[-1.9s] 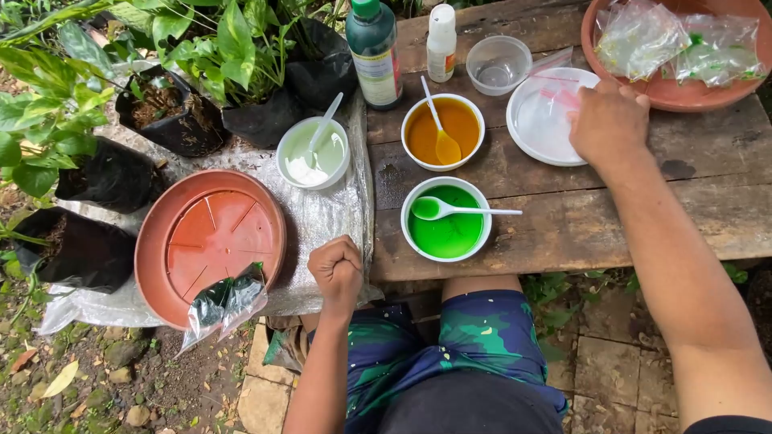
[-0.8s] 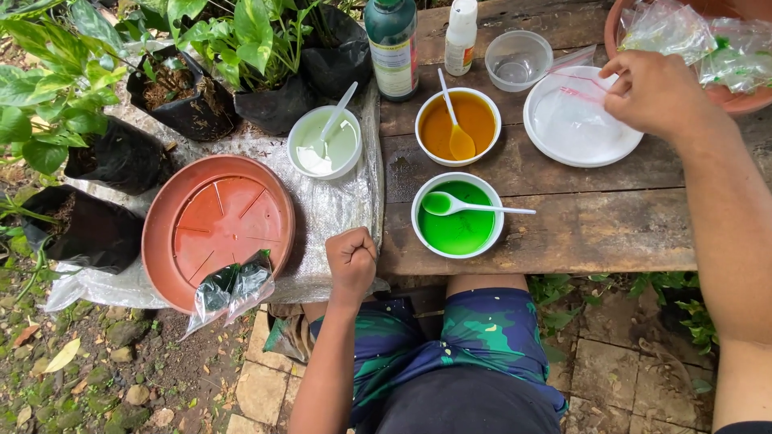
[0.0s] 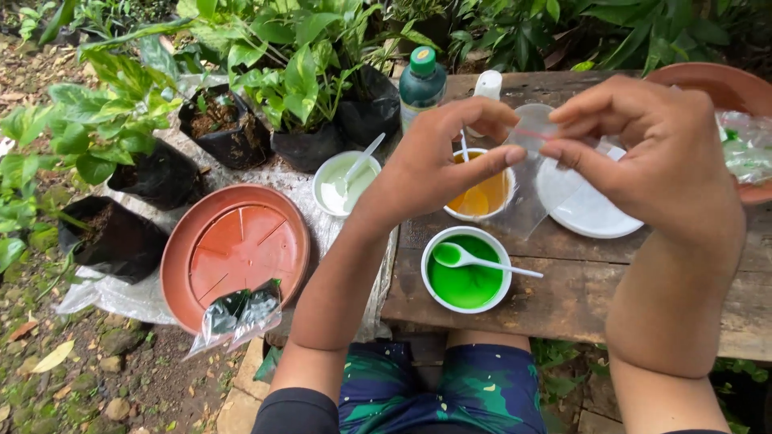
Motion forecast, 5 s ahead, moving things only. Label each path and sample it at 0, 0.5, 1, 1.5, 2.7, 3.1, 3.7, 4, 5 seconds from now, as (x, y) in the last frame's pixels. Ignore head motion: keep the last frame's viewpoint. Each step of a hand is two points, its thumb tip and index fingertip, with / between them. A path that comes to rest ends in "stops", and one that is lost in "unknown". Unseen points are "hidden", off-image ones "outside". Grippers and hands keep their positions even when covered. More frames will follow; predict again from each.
small clear zip bag with red seal: (519, 183) (502, 181) (499, 197) (512, 172) (523, 204) (525, 196) (544, 170) (547, 176) (543, 178)
left hand: (521, 154)/(518, 129) (514, 147)/(493, 155) (517, 156)/(520, 157) (523, 158)/(503, 160) (501, 173)/(515, 188) (526, 186)/(519, 183) (572, 207)/(556, 114) (577, 223)/(564, 105) (564, 215)/(570, 124)
right hand: (536, 150)/(556, 123) (537, 173)/(555, 137) (539, 182)/(548, 172) (535, 160)/(546, 171) (567, 216)/(551, 181) (544, 184)/(547, 164) (547, 147)/(571, 132) (549, 135)/(572, 143) (564, 123)/(589, 148)

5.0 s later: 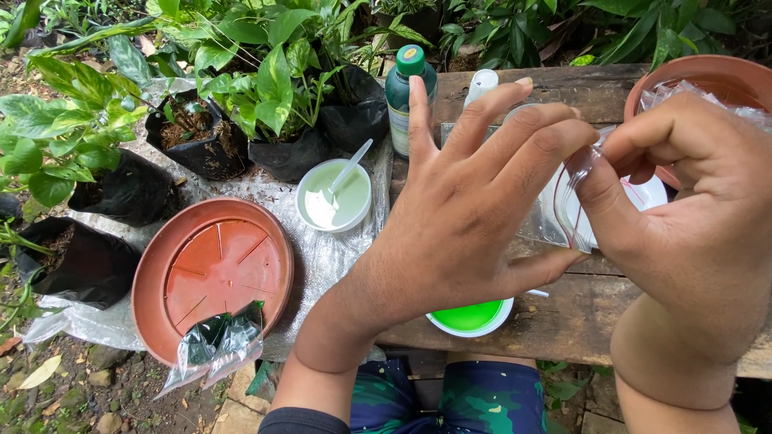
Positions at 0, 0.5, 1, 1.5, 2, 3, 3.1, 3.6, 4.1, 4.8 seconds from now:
small clear zip bag with red seal: (552, 205) (543, 211) (534, 228) (542, 219) (542, 213) (544, 220) (546, 224) (551, 206) (547, 206) (535, 224)
left hand: (579, 250)/(588, 144) (571, 270)/(565, 158) (567, 279)/(575, 197) (577, 314)/(545, 180) (571, 290)/(540, 185) (564, 280)/(543, 180) (565, 283)/(548, 181) (567, 268)/(560, 136) (565, 264)/(563, 148) (571, 308)/(574, 177)
right hand: (576, 139)/(607, 168) (609, 241)/(609, 160) (565, 242)/(544, 252) (585, 288)/(545, 262) (572, 285)/(554, 262) (605, 269)/(535, 203) (622, 260)/(532, 195) (607, 260)/(549, 172) (596, 265)/(550, 162) (561, 227)/(553, 185)

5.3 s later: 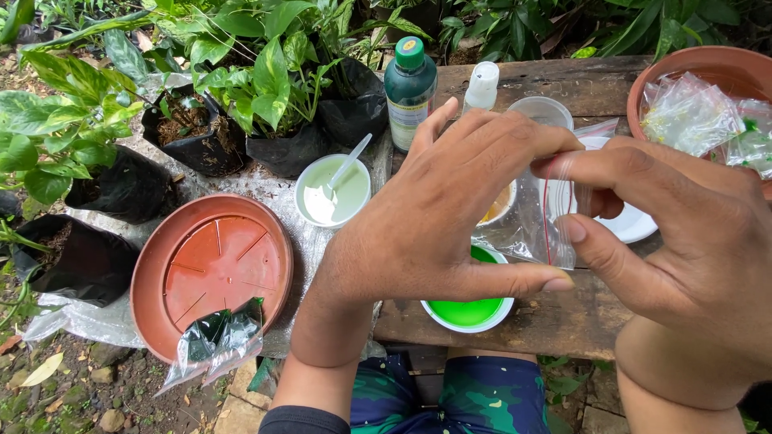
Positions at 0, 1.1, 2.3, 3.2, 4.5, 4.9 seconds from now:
small clear zip bag with red seal: (534, 219) (396, 279) (400, 282) stops
white plastic spoon: hidden (486, 284) (495, 276) (477, 293) (515, 282) (505, 278)
left hand: (570, 285)/(570, 162) (426, 298)/(401, 259) (428, 305)/(406, 268) stops
right hand: (564, 213)/(552, 173) (519, 285)/(531, 262) (530, 274)/(528, 270) (518, 295)/(519, 286) (567, 276)/(553, 277) (549, 278)/(536, 270)

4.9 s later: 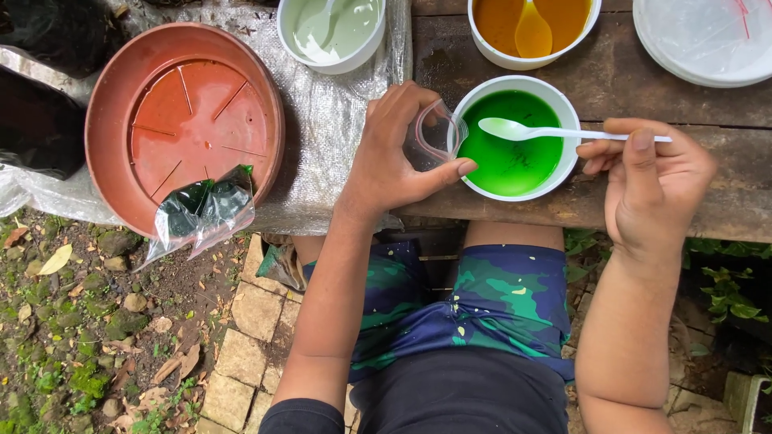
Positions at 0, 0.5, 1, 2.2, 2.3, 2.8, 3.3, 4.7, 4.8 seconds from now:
white plastic spoon: (569, 133) (566, 129) (568, 123) (517, 152) (545, 137) (567, 139) (566, 131) (550, 145) (533, 149)
right hand: (634, 129)/(606, 127) (622, 127)/(599, 124) (620, 126)/(603, 119) (566, 176)/(547, 161) (605, 166)/(589, 147) (631, 139)/(605, 134) (623, 134)/(599, 129) (618, 172)/(597, 152) (597, 177)/(578, 161)

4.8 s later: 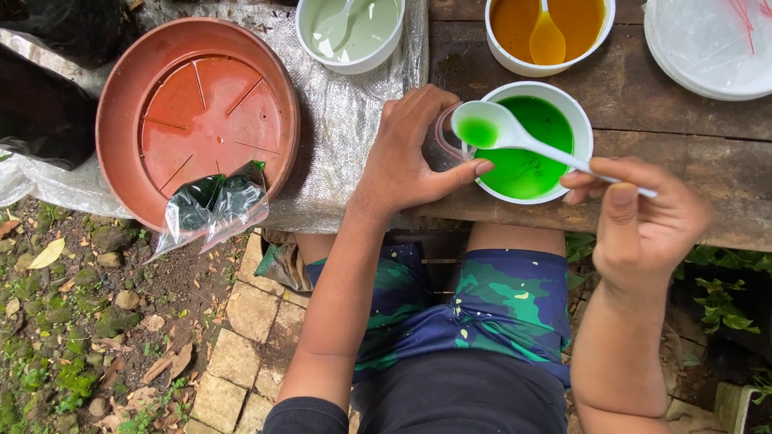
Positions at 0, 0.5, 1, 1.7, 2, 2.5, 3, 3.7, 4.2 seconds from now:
white plastic spoon: (549, 152) (528, 162) (589, 135) (580, 131) stops
right hand: (613, 181)/(592, 165) (583, 185)/(558, 177) (662, 133)/(630, 137) (642, 130)/(617, 128) stops

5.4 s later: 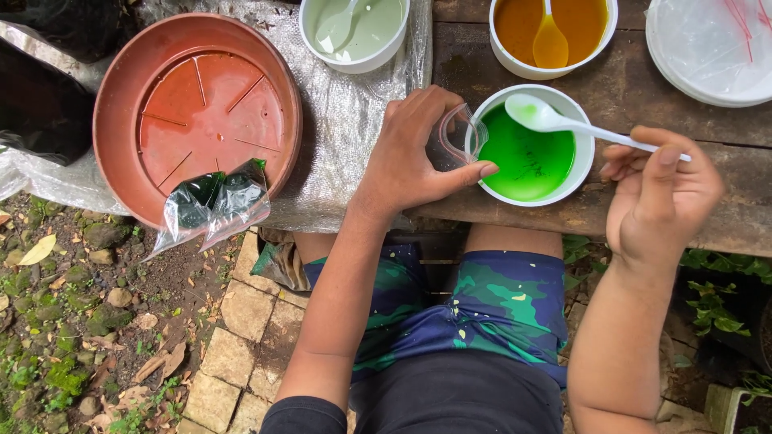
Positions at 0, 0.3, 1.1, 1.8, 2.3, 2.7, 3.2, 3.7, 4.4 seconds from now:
white plastic spoon: (592, 130) (579, 137) (579, 134) (580, 133) (547, 149) (539, 151) (587, 138) stops
right hand: (666, 143)/(633, 134) (646, 139)/(615, 136) (641, 137)/(613, 134) (648, 141)/(618, 135) (618, 174)/(589, 160) (599, 179)/(575, 163) (660, 143)/(627, 138) (649, 137)/(618, 134) (646, 138)/(620, 133)

